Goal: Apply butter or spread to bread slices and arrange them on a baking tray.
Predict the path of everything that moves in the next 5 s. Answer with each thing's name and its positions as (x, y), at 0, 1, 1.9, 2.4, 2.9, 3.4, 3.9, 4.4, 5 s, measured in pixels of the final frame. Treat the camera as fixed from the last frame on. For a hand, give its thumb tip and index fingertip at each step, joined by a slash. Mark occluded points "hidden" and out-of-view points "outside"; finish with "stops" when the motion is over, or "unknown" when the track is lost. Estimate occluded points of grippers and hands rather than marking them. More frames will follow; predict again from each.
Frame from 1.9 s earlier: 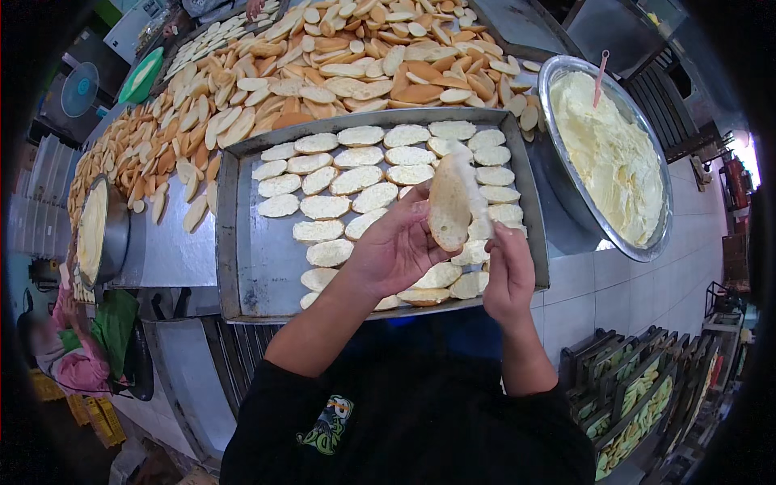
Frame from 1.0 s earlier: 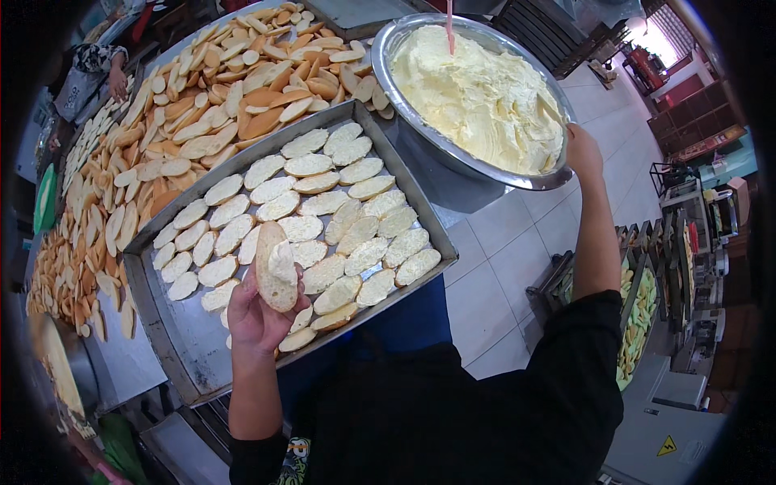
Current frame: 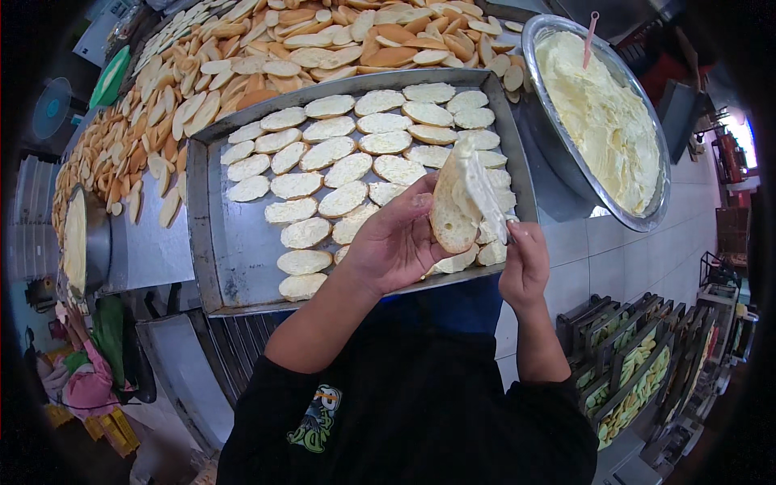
metal spatula: (485, 200) (504, 159) (452, 221) (421, 220) (422, 227) (441, 216) stops
oval bread slice: (456, 200) (430, 219) (396, 193) (395, 195) (384, 197) (241, 224) (247, 213) (244, 220) (238, 222)
left hand: (412, 194)/(454, 172) (401, 229)/(424, 183) (375, 190)/(396, 179) (367, 197)/(387, 186) (354, 193)/(386, 188) (241, 230)/(239, 209) (253, 228)/(241, 206) (239, 232)/(218, 198) (244, 239)/(216, 210)
right hand: (510, 241)/(507, 222) (527, 227)/(521, 208) (504, 243)/(490, 231) (473, 243)/(458, 229) (481, 250)/(466, 238) (482, 249)/(468, 236) (488, 250)/(477, 233) stops

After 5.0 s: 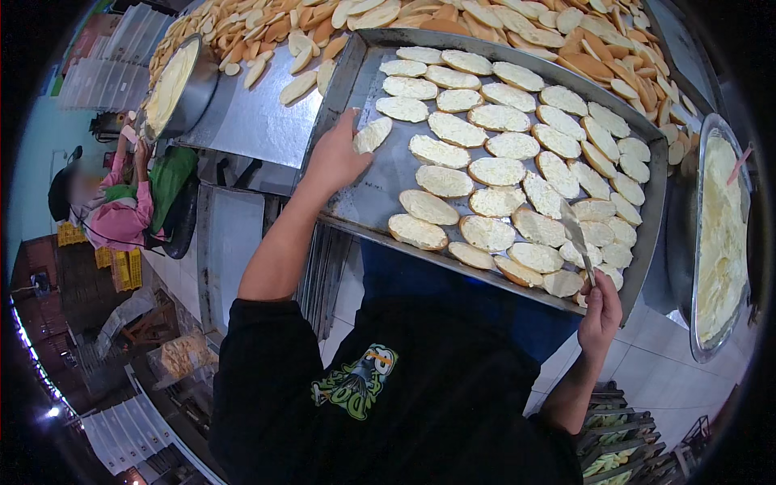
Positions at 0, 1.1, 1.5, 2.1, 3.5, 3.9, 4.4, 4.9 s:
metal spatula: (575, 234) (574, 239) (574, 236) (569, 238) (581, 241) (577, 245) (590, 240) (607, 221)
oval bread slice: (372, 135) (403, 130) stops
oval bread slice: hidden hidden hidden hidden outside (468, 7) (469, 11) (492, 4)
left hand: (371, 155)/(353, 112) (393, 142)/(404, 116) (393, 142)/(406, 117) (401, 127)/(401, 104) outside (456, 9)/outside (453, 22)/(460, 3) outside/(490, 3)

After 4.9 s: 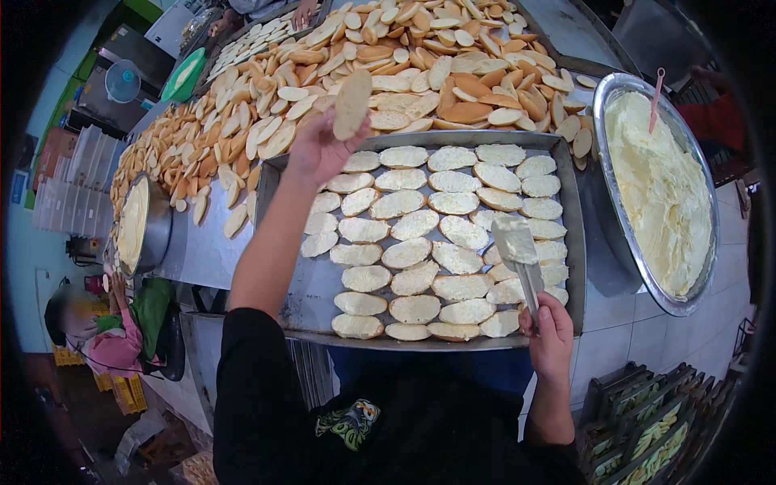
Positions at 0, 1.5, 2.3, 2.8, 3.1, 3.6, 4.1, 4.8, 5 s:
metal spatula: (519, 252) (468, 286) (471, 268) (469, 271) (465, 275) (462, 311) (490, 287) (477, 287) (477, 285)
oval bread slice: (352, 104) (439, 290) (420, 288) (437, 274) (439, 270) (425, 264) (308, 285) (316, 267) (319, 267)
left hand: (327, 114)/(352, 102) (419, 305)/(430, 262) (390, 299)/(417, 253) (414, 275)/(428, 249) (416, 269)/(432, 251) (405, 258)/(421, 249) (309, 297)/(304, 260) (314, 283)/(302, 255) (319, 283)/(306, 253)
right hand: (540, 309)/(530, 294) (514, 336)/(499, 321) (510, 318)/(500, 297) (501, 314)/(491, 297) (502, 319)/(491, 303) (507, 332)/(496, 320) (516, 326)/(506, 313) (509, 326)/(497, 309) (508, 325)/(496, 310)

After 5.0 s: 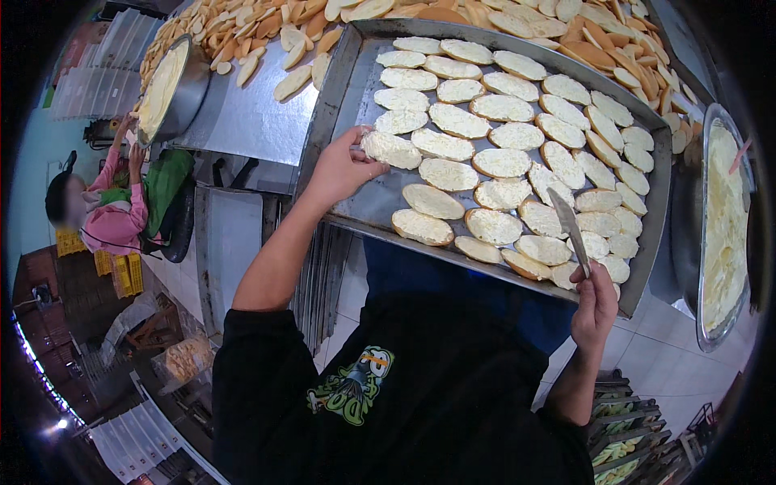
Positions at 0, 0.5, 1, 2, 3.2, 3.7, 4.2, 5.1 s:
metal spatula: (569, 227) (569, 226) (564, 214) (563, 213) (587, 210) (593, 185) (644, 225) (733, 298)
oval bread slice: hidden hidden hidden (380, 15) outside (555, 169) (522, 176) (506, 187)
left hand: (384, 169)/(375, 133) (377, 159)/(366, 119) (373, 34)/(366, 27) (365, 11)/(358, 9) outside (531, 145)/(562, 162) (489, 155)/(529, 162) (480, 178)/(517, 171)
right hand: (584, 281)/(581, 261) (584, 281)/(581, 259) (582, 267)/(580, 243) (583, 262)/(580, 242) (594, 268)/(589, 246) (593, 258)/(599, 232) (648, 301)/(656, 277) (726, 331)/(724, 324)

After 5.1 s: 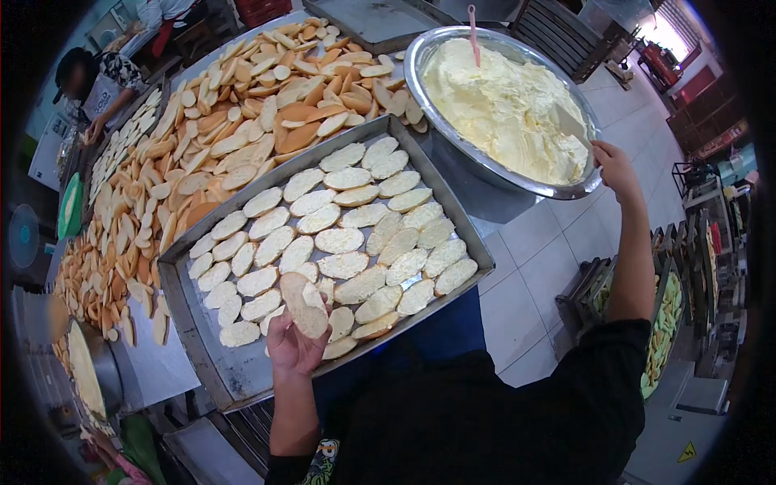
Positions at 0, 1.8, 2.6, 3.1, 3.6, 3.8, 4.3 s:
metal spatula: (572, 127) (373, 225) (359, 265) (377, 283) (410, 238) (412, 233) (406, 241)
oval bread slice: (304, 304) (346, 305) (336, 282) (331, 274) (241, 359) (248, 355) (251, 350)
left hand: (282, 317)/(304, 286) (321, 330)/(328, 280) (313, 292)/(317, 274) (311, 286)/(317, 272) (242, 370)/(226, 343) (255, 370)/(236, 348) (254, 369)/(231, 347)
right hand: (594, 151)/(589, 148) (428, 263)/(410, 254) (413, 285)/(398, 276) (424, 293)/(410, 289) (444, 275)/(432, 270) (446, 273)/(432, 263) (443, 275)/(431, 269)

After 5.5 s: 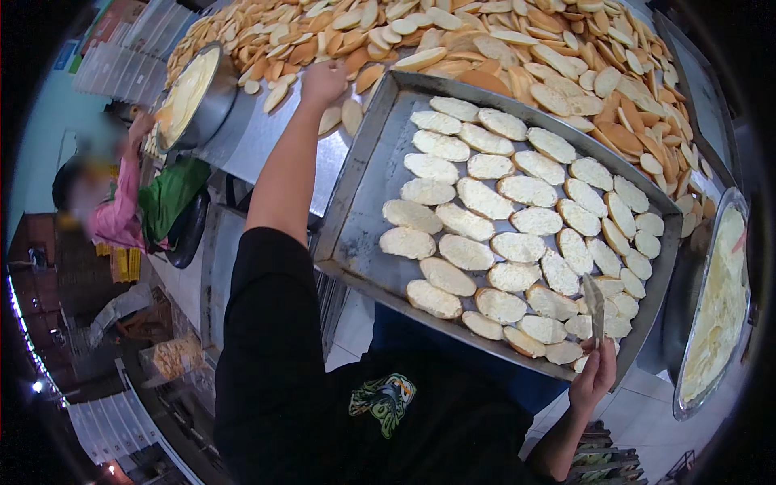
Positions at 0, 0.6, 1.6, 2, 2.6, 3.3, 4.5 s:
metal spatula: (594, 307) (585, 303) (596, 307) (589, 270) (625, 319) (708, 379) (606, 333)
oval bread slice: hidden hidden (367, 43) (514, 196) (553, 292) (526, 280) (579, 315)
left hand: (348, 69)/(338, 68) (369, 63)/(337, 65) (375, 50)/(367, 43) (491, 183)/(523, 176) (530, 292)/(562, 274) (502, 279)/(531, 265) (559, 316)/(585, 291)
right hand: (595, 351)/(591, 341) (591, 344)/(592, 328) (591, 353)/(594, 337) (584, 341)/(584, 318) (631, 382)/(639, 364) (705, 400)/(707, 398) (608, 380)/(615, 372)

